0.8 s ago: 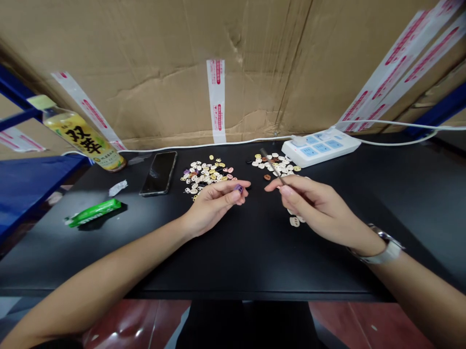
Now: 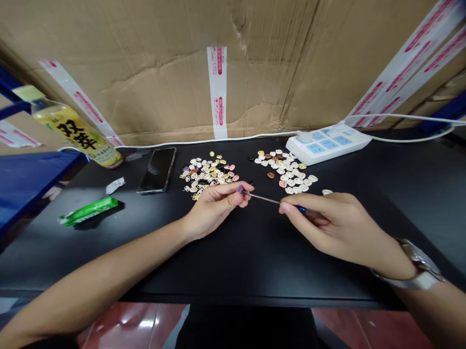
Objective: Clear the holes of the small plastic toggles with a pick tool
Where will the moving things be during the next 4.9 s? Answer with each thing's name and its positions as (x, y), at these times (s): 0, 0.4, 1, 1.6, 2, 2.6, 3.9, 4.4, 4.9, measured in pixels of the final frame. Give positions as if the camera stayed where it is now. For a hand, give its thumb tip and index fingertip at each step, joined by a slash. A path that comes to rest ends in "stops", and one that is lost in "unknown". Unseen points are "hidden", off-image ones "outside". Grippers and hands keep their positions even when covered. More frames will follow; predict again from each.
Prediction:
blue-handled metal pick tool: (280, 203) (275, 204) (277, 205) (275, 208) (272, 209) (271, 207) (278, 202) (276, 204) (274, 205)
left hand: (245, 196)/(252, 191) (244, 195)/(250, 192) (247, 195)/(252, 195) (249, 197)/(252, 199) (249, 195)/(252, 200) (245, 193)/(242, 209) (243, 193)/(249, 194) (246, 196)/(250, 197) (247, 195)/(248, 198)
right hand: (287, 211)/(283, 214) (283, 212)/(278, 214) (288, 214)/(280, 213) (282, 218)/(273, 216) (288, 218)/(274, 209) (268, 213)/(265, 222) (283, 211)/(278, 215) (283, 211)/(277, 219) (277, 212)/(274, 223)

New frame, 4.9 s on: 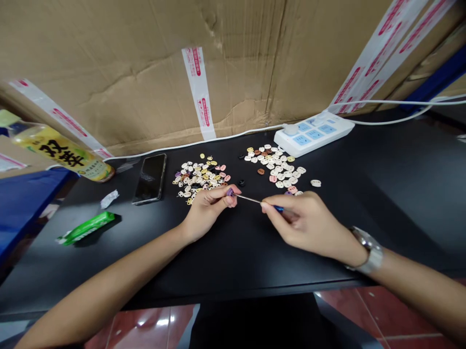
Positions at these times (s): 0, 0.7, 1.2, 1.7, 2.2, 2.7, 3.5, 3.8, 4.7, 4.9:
blue-handled metal pick tool: (264, 204) (260, 206) (254, 207) (255, 202) (259, 196) (262, 196) (262, 199) (258, 202) (263, 194) (262, 196)
purple plastic toggle: (230, 192) (230, 192) (228, 190) (226, 189) (226, 185) (219, 179) (230, 188) stops
left hand: (237, 197)/(240, 198) (239, 196)/(239, 197) (235, 194)/(238, 196) (234, 193)/(238, 192) (231, 192)/(239, 183) (225, 184)/(230, 182) (233, 192)/(241, 194) (234, 191)/(241, 193) stops
right hand: (266, 210)/(265, 220) (265, 211)/(261, 217) (264, 214)/(257, 213) (264, 200)/(260, 203) (264, 202)/(259, 205) (269, 204)/(266, 208) (268, 205)/(264, 210) (267, 209)/(261, 205) (264, 200)/(268, 214) (263, 201)/(265, 214)

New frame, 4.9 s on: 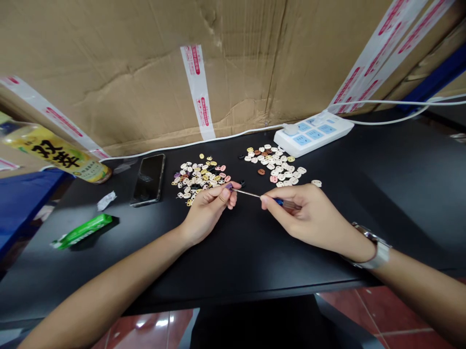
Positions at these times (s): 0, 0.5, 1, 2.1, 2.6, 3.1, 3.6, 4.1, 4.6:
blue-handled metal pick tool: (263, 198) (262, 199) (248, 200) (240, 202) (237, 200) (243, 196) (244, 195) (252, 191) (266, 191)
purple plastic toggle: (229, 186) (228, 187) (223, 184) (220, 183) (217, 183) (217, 183) (218, 184) (223, 182) (225, 183)
left hand: (233, 190)/(242, 192) (232, 190)/(241, 192) (230, 187)/(235, 195) (227, 188)/(231, 192) (224, 185)/(229, 188) (224, 186)/(226, 198) (224, 187)/(229, 192) (227, 187)/(233, 175) (229, 189)/(236, 182)
right hand: (265, 203)/(266, 215) (260, 205)/(263, 215) (253, 209)/(250, 211) (248, 209)/(245, 207) (244, 207)/(241, 206) (243, 199)/(247, 205) (249, 201)/(246, 195) (256, 195)/(254, 201) (270, 196)/(266, 201)

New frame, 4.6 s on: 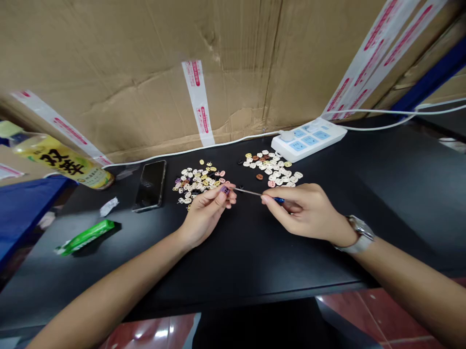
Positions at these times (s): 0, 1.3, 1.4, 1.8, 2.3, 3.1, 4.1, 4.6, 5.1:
blue-handled metal pick tool: (263, 196) (251, 206) (247, 201) (231, 201) (229, 200) (252, 176) (253, 193) (249, 195) (246, 186)
purple plastic toggle: (224, 189) (221, 190) (221, 189) (213, 185) (211, 185) (230, 193) (244, 205) (234, 205) (222, 207)
purple plastic toggle half: hidden hidden hidden hidden hidden hidden (248, 207) (242, 209) (241, 195)
left hand: (228, 194)/(235, 188) (229, 193)/(234, 198) (228, 194)/(231, 204) (219, 187)/(222, 199) (219, 187)/(220, 198) (231, 197)/(234, 188) (235, 209)/(232, 210) (237, 204)/(236, 209) (217, 194)/(222, 194)
right hand: (267, 201)/(264, 205) (247, 209)/(249, 222) (251, 211)/(252, 218) (243, 209)/(236, 207) (239, 209)/(233, 205) (258, 186)/(257, 194) (249, 209)/(253, 210) (245, 210)/(249, 212) (242, 195)/(245, 197)

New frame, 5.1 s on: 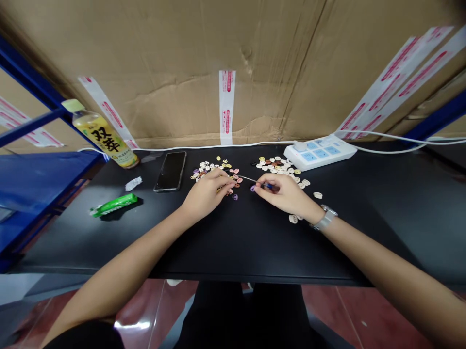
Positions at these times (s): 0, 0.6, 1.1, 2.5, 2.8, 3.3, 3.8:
blue-handled metal pick tool: (259, 182) (253, 169) (286, 174) (273, 189) stops
left hand: (233, 184)/(237, 186) (232, 198)/(235, 192) (247, 189)/(252, 184) (254, 204)/(255, 200) stops
right hand: (255, 188)/(257, 192) (251, 173)/(250, 173) (283, 179)/(279, 179) (278, 194)/(270, 191) stops

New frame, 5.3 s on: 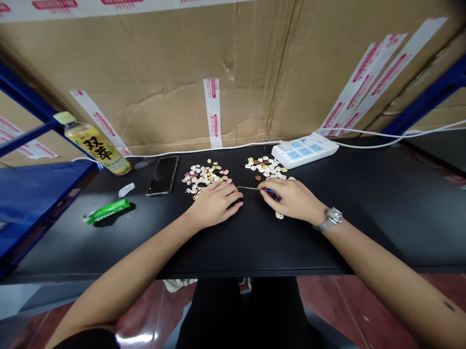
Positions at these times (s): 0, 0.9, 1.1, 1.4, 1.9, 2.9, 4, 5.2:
blue-handled metal pick tool: (260, 189) (263, 176) (258, 184) (258, 184) (269, 176) (261, 192) (265, 196) (262, 197)
black plastic toggle: hidden hidden (249, 194) (249, 196) (237, 188) (234, 185) (238, 188) (237, 189)
left hand: (242, 203)/(243, 198) (247, 200)/(245, 195) (248, 203)/(250, 194) (250, 204)/(254, 193) (238, 193)/(244, 184) (236, 188)/(243, 186) (240, 192)/(246, 190) (240, 192)/(245, 192)
right hand: (264, 192)/(258, 190) (265, 181)/(264, 186) (253, 197)/(253, 198) (253, 199)/(251, 202) (266, 184)/(256, 182) (268, 198)/(263, 194) (271, 202)/(263, 200) (268, 200)/(263, 201)

